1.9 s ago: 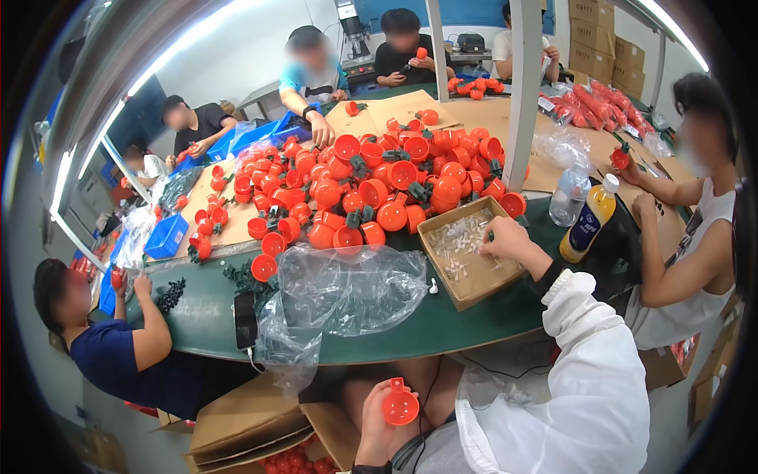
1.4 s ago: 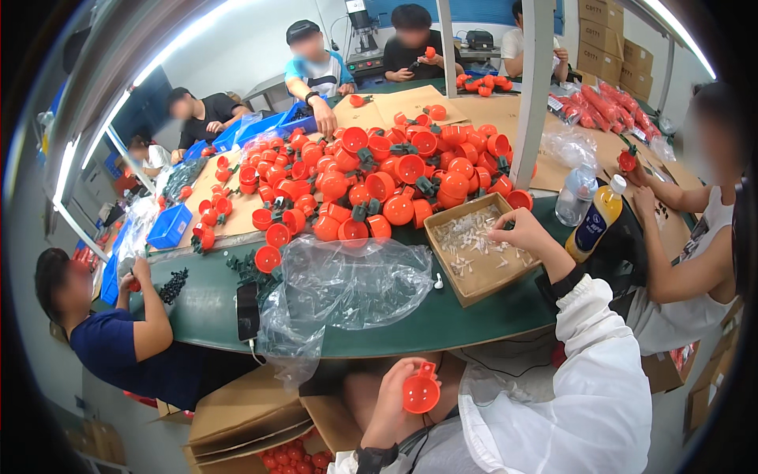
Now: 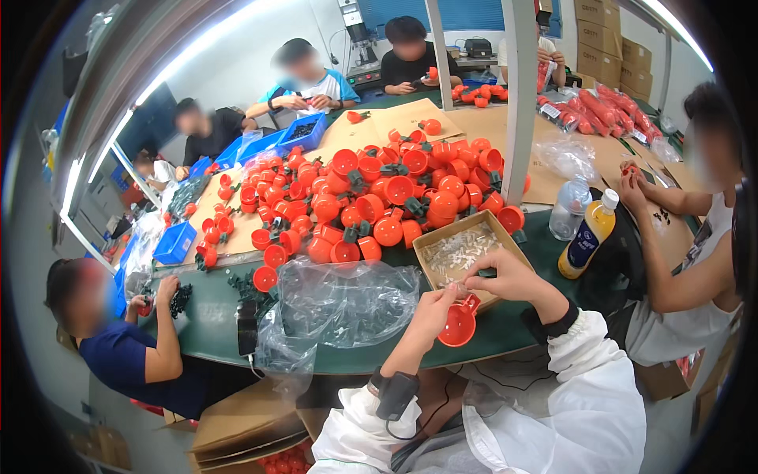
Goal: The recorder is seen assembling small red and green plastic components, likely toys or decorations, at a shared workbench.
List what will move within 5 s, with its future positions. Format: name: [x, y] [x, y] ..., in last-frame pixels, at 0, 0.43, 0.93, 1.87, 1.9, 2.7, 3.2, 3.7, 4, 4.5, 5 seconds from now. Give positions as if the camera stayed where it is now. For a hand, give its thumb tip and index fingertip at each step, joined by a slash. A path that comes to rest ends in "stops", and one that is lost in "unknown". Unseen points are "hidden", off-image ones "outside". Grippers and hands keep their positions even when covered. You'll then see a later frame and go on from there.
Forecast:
red plastic cup: [456, 325] [455, 329] [449, 337] [398, 364] [399, 366] [405, 374] [393, 376] [344, 386] [324, 396] hidden hidden
dark green plastic clip: hidden hidden hidden [431, 317] [430, 319] [416, 345] [409, 359] [367, 377] hidden hidden hidden
small white plastic pin: [459, 283] [454, 284] [442, 297] hidden hidden hidden hidden hidden hidden hidden hidden
left hand: [453, 283]/[467, 295] [454, 285]/[471, 302] [434, 295]/[455, 304] [371, 342]/[405, 334] [367, 343]/[405, 337] [372, 350]/[408, 347] [371, 355]/[401, 359] [363, 384]/[342, 377] [343, 390]/[325, 381] outside/[258, 473] [344, 461]/[319, 471]
right hand: [469, 286]/[467, 282] [475, 284]/[469, 274] [456, 296]/[455, 288] [436, 318]/[421, 311] [435, 320]/[419, 308] [426, 353]/[407, 335] [419, 378]/[396, 361] [374, 388]/[355, 373] [352, 392]/[330, 382] [315, 241]/[287, 233] [291, 315]/[260, 317]

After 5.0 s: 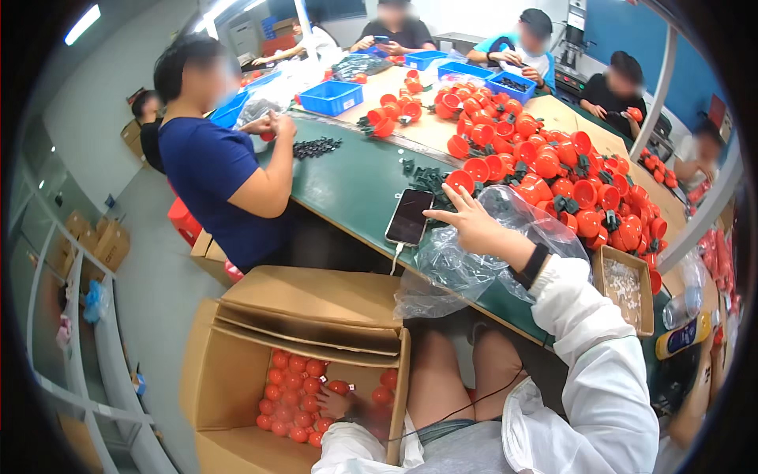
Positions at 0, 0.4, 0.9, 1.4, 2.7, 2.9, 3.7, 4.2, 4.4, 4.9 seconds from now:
red plastic cup: hidden hidden [292, 343] [399, 351] [522, 371] [523, 376] [532, 377] [526, 383] stops
left hand: [351, 393]/[321, 389] [289, 383]/[283, 392] [304, 350]/[272, 314] [401, 355]/[396, 331] [517, 343]/[523, 339] [522, 350]/[527, 344] [531, 356]/[535, 344] [530, 360]/[533, 350] [530, 355]/[530, 356] [535, 355]/[537, 357]
right hand: [463, 233]/[429, 215] [574, 254]/[552, 236] [432, 269]/[429, 236] [438, 264]/[440, 245] [600, 299]/[600, 298] [604, 297]/[605, 296] [555, 356]/[551, 351] [557, 354]/[554, 350] [635, 296]/[633, 294] [615, 298]/[616, 296]

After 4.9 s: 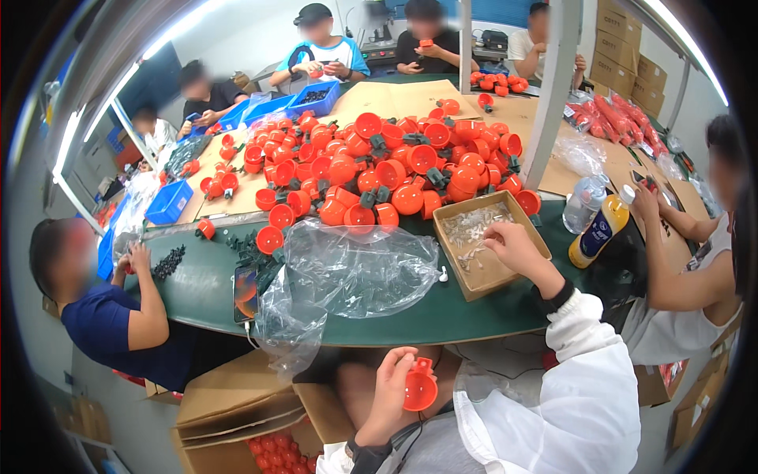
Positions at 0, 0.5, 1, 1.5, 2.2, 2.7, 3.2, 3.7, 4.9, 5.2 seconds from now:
red plastic cup: [417, 389] [463, 313] [473, 302] [469, 302] [466, 292] [465, 296] [324, 363] [318, 384] [354, 401] [353, 406]
small white plastic pin: [482, 241] [466, 261] [471, 253] [467, 258] hidden hidden hidden hidden hidden hidden
left hand: [411, 357]/[418, 356] [466, 264]/[471, 277] [467, 257]/[478, 266] [478, 260]/[473, 266] [472, 245]/[475, 266] [460, 266]/[466, 266] [301, 349]/[311, 331] [293, 376]/[305, 356] [319, 386]/[356, 369] [317, 390]/[355, 375]
right hand: [486, 245]/[487, 242] [479, 269]/[471, 261] [485, 257]/[480, 250] [483, 259]/[475, 250] [498, 244]/[495, 236] [478, 269]/[476, 258] [315, 288]/[304, 274] [321, 277]/[307, 254] [362, 357]/[350, 345] [367, 362]/[350, 352]

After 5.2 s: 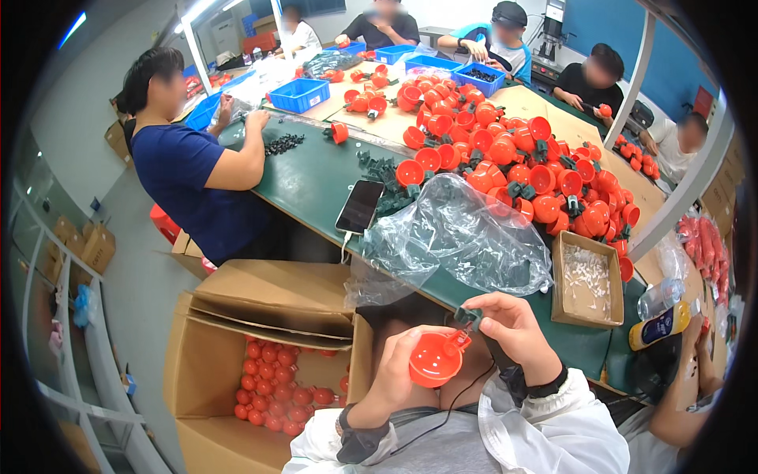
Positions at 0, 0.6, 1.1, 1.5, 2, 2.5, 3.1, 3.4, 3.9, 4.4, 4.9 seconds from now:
red plastic cup: [435, 359] [436, 357] [429, 352] [420, 347] [387, 338] hidden hidden hidden hidden hidden hidden
red plastic cup: hidden hidden hidden hidden hidden hidden hidden [251, 337] [467, 368] stops
dark green plastic clip: [467, 318] [468, 323] [459, 340] hidden hidden hidden hidden hidden hidden hidden hidden
left hand: [414, 328]/[452, 331] [414, 328]/[448, 328] [407, 326]/[438, 331] [421, 340]/[424, 324] [382, 360]/[371, 315] [318, 384]/[314, 379] [230, 351]/[234, 335] [226, 326]/[257, 303] [463, 346]/[474, 337] [465, 353]/[474, 338] [470, 354]/[474, 338]
right hand: [477, 324]/[464, 308] [478, 334]/[466, 316] [457, 355]/[441, 334] [446, 347]/[434, 328] [417, 325]/[398, 317] [579, 248]/[579, 241] [571, 299]/[574, 296] [576, 289]/[578, 288] [571, 290]/[571, 286] [496, 346]/[501, 340] [503, 339]/[506, 338]

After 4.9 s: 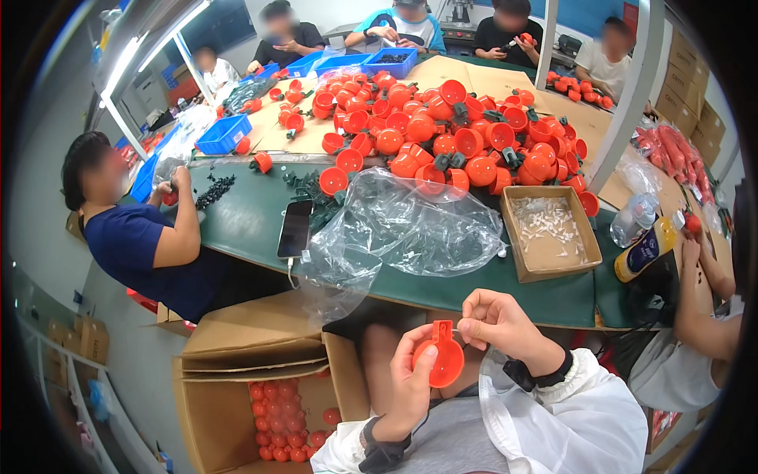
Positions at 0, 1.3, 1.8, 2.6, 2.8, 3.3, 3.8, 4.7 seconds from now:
left hand: [432, 346]/[435, 328] [440, 346]/[446, 337] [435, 341]/[445, 331] [430, 336]/[435, 322] [430, 336]/[433, 321] [435, 342]/[435, 325] [449, 338]/[444, 328] [416, 339]/[422, 326]
right hand: [460, 324]/[466, 320] [451, 328]/[461, 320] [466, 341]/[467, 334] [453, 364]/[450, 357] [450, 364]/[447, 359] [454, 339]/[455, 333] [455, 335]/[458, 324] [436, 335]/[436, 329]

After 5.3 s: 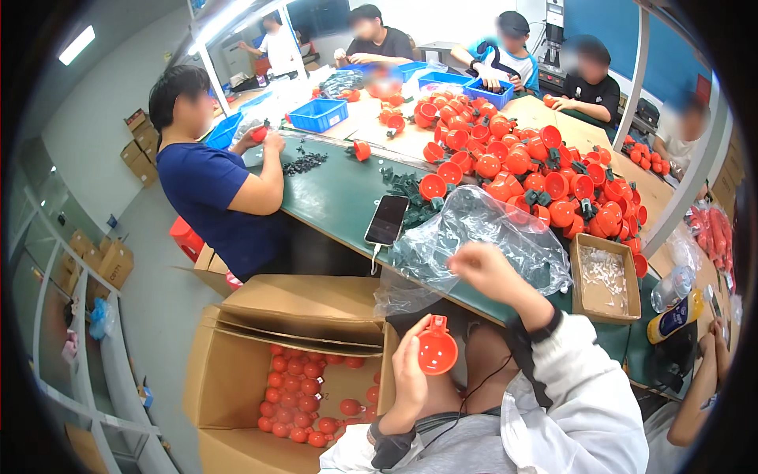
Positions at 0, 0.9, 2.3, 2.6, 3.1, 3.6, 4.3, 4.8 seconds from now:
red plastic cup: [435, 351] [437, 297] [441, 337] [447, 347] [457, 361] [462, 359] [460, 360] [460, 327]
dark green plastic clip: hidden hidden [498, 289] [495, 302] [485, 328] [490, 329] hidden hidden
clear plastic bag: [476, 241] [460, 235] [486, 256] stops
left hand: [417, 336]/[432, 318] [424, 282]/[421, 264] [428, 322]/[444, 311] [433, 326]/[454, 321] [440, 339]/[465, 334] [445, 339]/[469, 332] [462, 349]/[465, 336] [447, 370]/[436, 327]
right hand: [453, 275]/[450, 265] [456, 226]/[462, 226] [495, 297]/[510, 276] [502, 312]/[490, 294] [489, 342]/[475, 319] [493, 343]/[480, 320] [484, 363]/[469, 346] [489, 314]/[477, 307]

